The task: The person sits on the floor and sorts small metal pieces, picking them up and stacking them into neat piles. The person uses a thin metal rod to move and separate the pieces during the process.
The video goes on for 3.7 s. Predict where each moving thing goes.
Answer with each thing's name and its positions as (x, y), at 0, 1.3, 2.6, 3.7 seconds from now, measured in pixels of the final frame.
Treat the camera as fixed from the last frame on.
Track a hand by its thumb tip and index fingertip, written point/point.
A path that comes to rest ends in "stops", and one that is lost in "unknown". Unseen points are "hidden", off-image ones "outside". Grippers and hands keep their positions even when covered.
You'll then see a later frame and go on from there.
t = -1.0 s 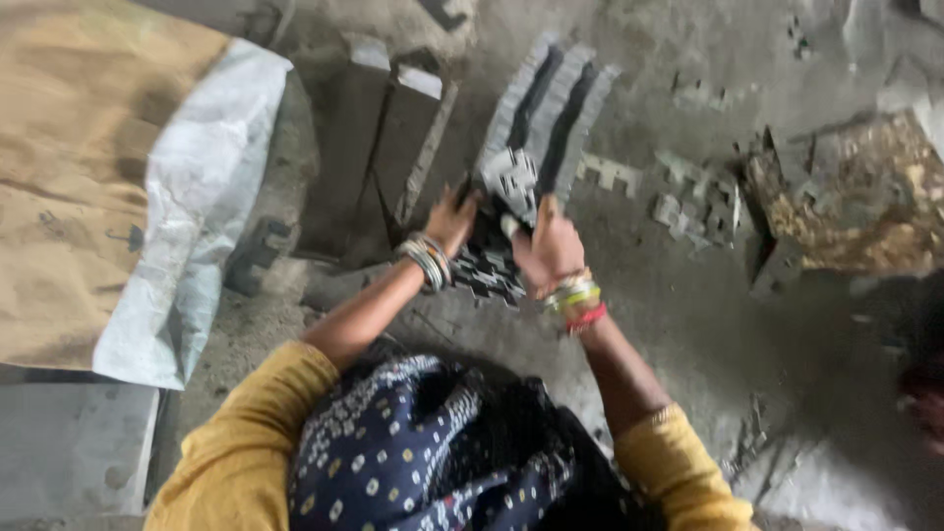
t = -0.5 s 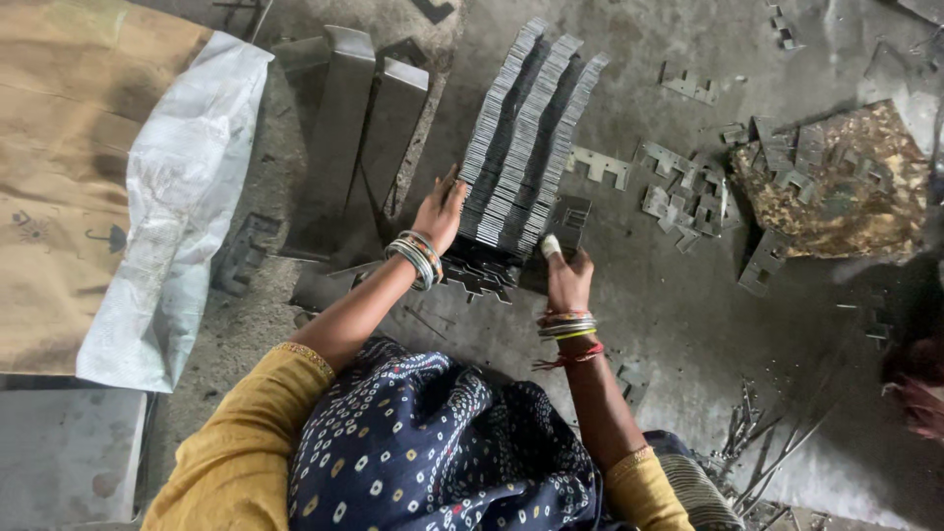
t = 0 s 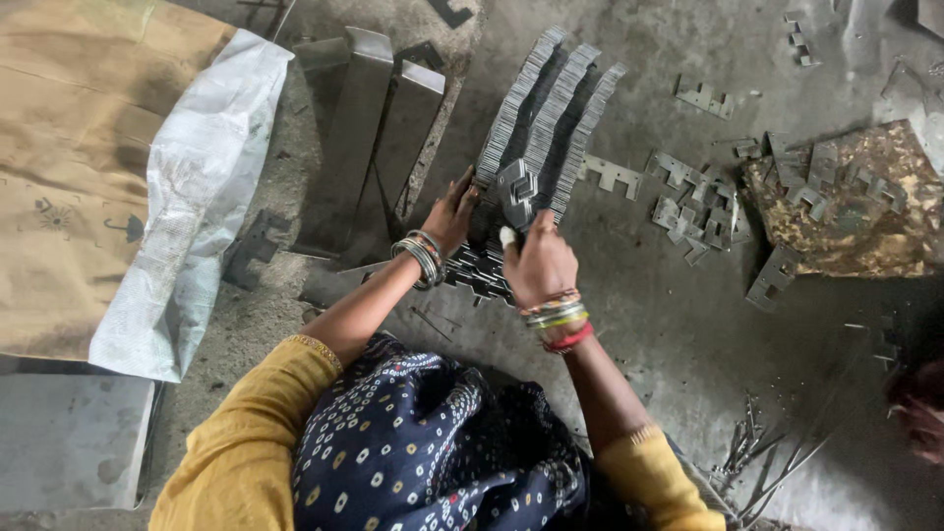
small bunch of E-shaped metal plates: (518, 192) (594, 298) (622, 320) (622, 320)
single E-shaped metal plate: (647, 396) (647, 396) (640, 421) (677, 343)
left hand: (476, 193)/(470, 167) (472, 192)/(476, 178) (473, 200)/(471, 197) (522, 206)/(508, 191)
right hand: (514, 230)/(544, 222) (616, 312)/(618, 297) (648, 402)/(676, 391) (734, 431)/(747, 402)

